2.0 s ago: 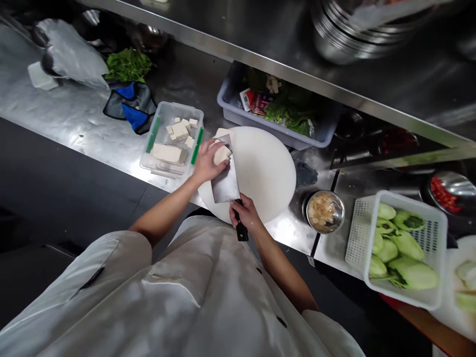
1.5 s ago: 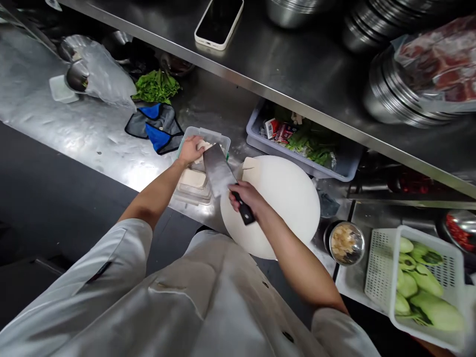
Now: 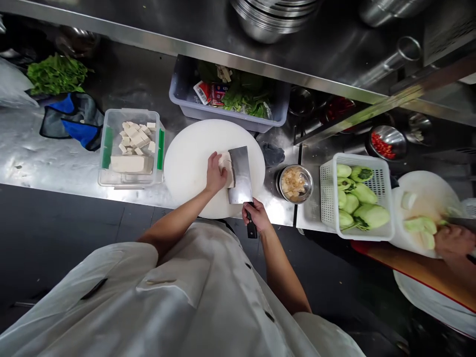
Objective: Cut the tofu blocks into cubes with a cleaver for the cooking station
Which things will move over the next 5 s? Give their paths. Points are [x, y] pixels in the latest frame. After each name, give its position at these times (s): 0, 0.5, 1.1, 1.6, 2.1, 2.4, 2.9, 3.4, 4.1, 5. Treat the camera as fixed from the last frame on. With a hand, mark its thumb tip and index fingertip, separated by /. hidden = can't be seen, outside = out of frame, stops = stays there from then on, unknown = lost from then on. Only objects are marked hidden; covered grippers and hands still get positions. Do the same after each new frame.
steel cleaver with black handle: [242, 182] [247, 191] [242, 186] [248, 193] [265, 180] [253, 162] [246, 159] [255, 148] [274, 186] [263, 182]
wedge-shaped tofu piece: [225, 157] [222, 160] [226, 160] [229, 159] [211, 138] stops
left hand: [222, 170]/[221, 155] [206, 167]/[211, 159] [225, 163]/[223, 157] [226, 166]/[227, 161] [213, 141]/[214, 135] [199, 169]/[199, 165] [195, 188]/[198, 186] [194, 187]/[197, 184] [187, 187]/[190, 188] [217, 81]/[221, 85]
right hand: [242, 202]/[246, 206] [248, 213]/[247, 212] [242, 210]/[243, 211] [250, 216]/[253, 221] [280, 198]/[281, 201] [279, 167]/[284, 168] [268, 159]/[273, 160] [280, 155]/[281, 156] [281, 200]/[285, 207] [260, 209]/[262, 214]

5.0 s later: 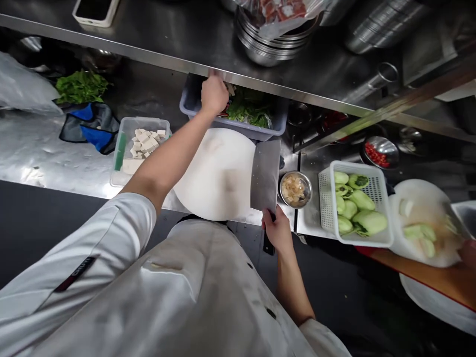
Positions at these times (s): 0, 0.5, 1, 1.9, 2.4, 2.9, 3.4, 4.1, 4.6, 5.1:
steel cleaver with black handle: [266, 184] [237, 195] [231, 195] [241, 195] [240, 193] [253, 188] [263, 206] [239, 207] [250, 200] [241, 194]
left hand: [225, 94]/[228, 98] [220, 181]/[225, 174] [222, 181]/[226, 175] [227, 184]/[230, 176] [232, 187]/[235, 178] [231, 158]/[239, 165] [244, 106]/[243, 109] [229, 186]/[227, 172] [229, 185]/[232, 173] [230, 185]/[232, 175]
right hand: [263, 210]/[265, 215] [239, 224]/[239, 225] [233, 223]/[233, 223] [241, 224]/[241, 225] [242, 221]/[243, 221] [253, 215]/[255, 221] [263, 228]/[263, 231] [247, 220]/[247, 222] [256, 224]/[255, 225] [247, 218]/[247, 218]

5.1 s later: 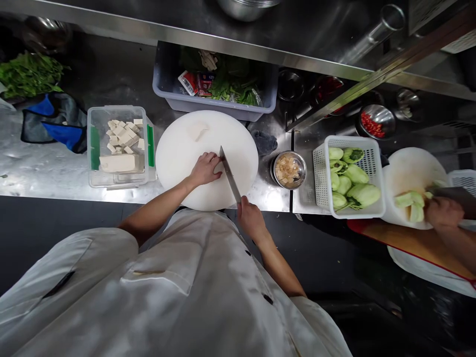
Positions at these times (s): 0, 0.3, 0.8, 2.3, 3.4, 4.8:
steel cleaver with black handle: [232, 181] [241, 178] [252, 188] [221, 184] [238, 188] [209, 162]
small tofu slab: [218, 166] [216, 166] [211, 167] [207, 171] [210, 165] hidden
left hand: [220, 174]/[221, 163] [212, 143]/[223, 151] unknown
right hand: [240, 206]/[240, 206] [248, 203]/[251, 209] [255, 209]/[258, 214] [228, 212]/[229, 212] [237, 205]/[240, 210] [213, 178]/[217, 181]

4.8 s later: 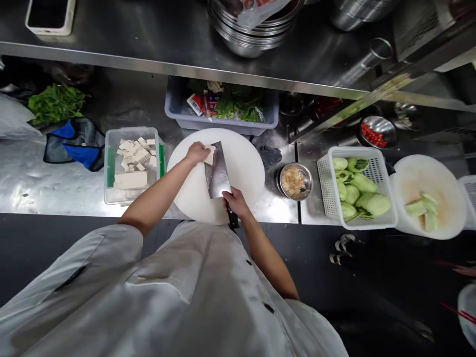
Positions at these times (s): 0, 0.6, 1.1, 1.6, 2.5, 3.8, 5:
steel cleaver with black handle: [219, 178] [233, 201] [232, 197] [218, 200] [242, 202] [241, 200] [252, 182]
wedge-shaped tofu piece: [210, 155] [211, 190] [208, 188] [203, 187] hidden [211, 185] hidden
left hand: [209, 153]/[205, 150] [216, 198]/[210, 180] [205, 191]/[205, 181] [204, 191]/[207, 183] [218, 189]/[217, 181] [207, 175]/[211, 175] [215, 186]/[218, 182]
right hand: [223, 193]/[226, 196] [244, 212]/[250, 212] [242, 221]/[243, 222] [229, 227]/[230, 226] [247, 223]/[247, 226] [252, 223]/[253, 228] [258, 206]/[257, 209]

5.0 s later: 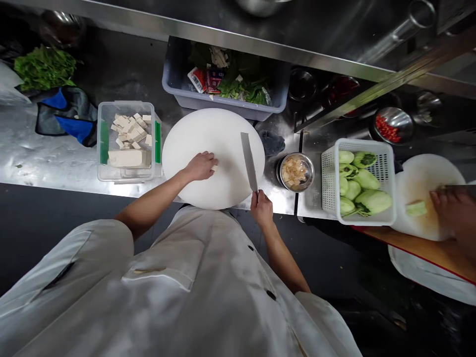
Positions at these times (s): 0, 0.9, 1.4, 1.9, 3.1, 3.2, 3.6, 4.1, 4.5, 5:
steel cleaver with black handle: [251, 169] [227, 184] [255, 184] [253, 181] [217, 192] [216, 193] [209, 192] [222, 197] [172, 174] [237, 173]
wedge-shaped tofu piece: hidden [216, 163] [210, 166] [204, 169] [203, 172] [203, 172] [205, 172] [207, 170] [131, 123] hidden
left hand: [212, 170]/[216, 167] [214, 168]/[217, 163] [220, 161]/[225, 162] unknown
right hand: [254, 194]/[253, 197] [235, 211]/[236, 212] [249, 208]/[246, 210] [249, 206]/[247, 209] [227, 223]/[227, 221] [226, 223]/[226, 221] [220, 226]/[220, 226] [226, 216]/[229, 219] [186, 195]/[189, 198] [238, 193]/[243, 198]

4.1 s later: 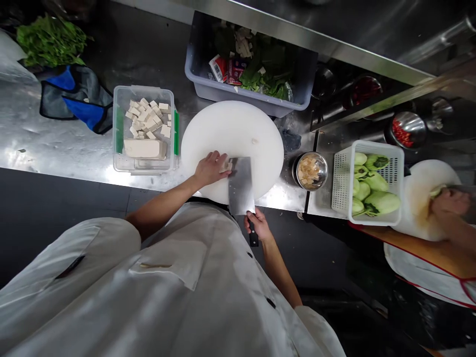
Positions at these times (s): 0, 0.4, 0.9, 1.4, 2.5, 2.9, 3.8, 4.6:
steel cleaver with black handle: [242, 192] [196, 167] [259, 169] [263, 153] [256, 169] [256, 168] [250, 171] [254, 172]
wedge-shaped tofu piece: [226, 165] [150, 111] hidden hidden hidden hidden hidden hidden
large rectangular tofu block: [142, 148] [142, 148] [142, 148] [142, 148] [147, 149] [145, 156] [222, 160] [227, 158]
left hand: [226, 170]/[224, 158] [158, 117]/[151, 111] [238, 150]/[242, 143] [217, 66]/[219, 63] [150, 159]/[160, 141] [148, 155]/[165, 152] [223, 154]/[221, 151] [211, 160]/[209, 151]
right hand: [246, 211]/[248, 215] [211, 190]/[213, 193] [261, 189]/[264, 195] [266, 178]/[267, 184] [250, 186]/[255, 194] [251, 186]/[256, 195] [254, 192]/[255, 194] [260, 197]/[258, 195]

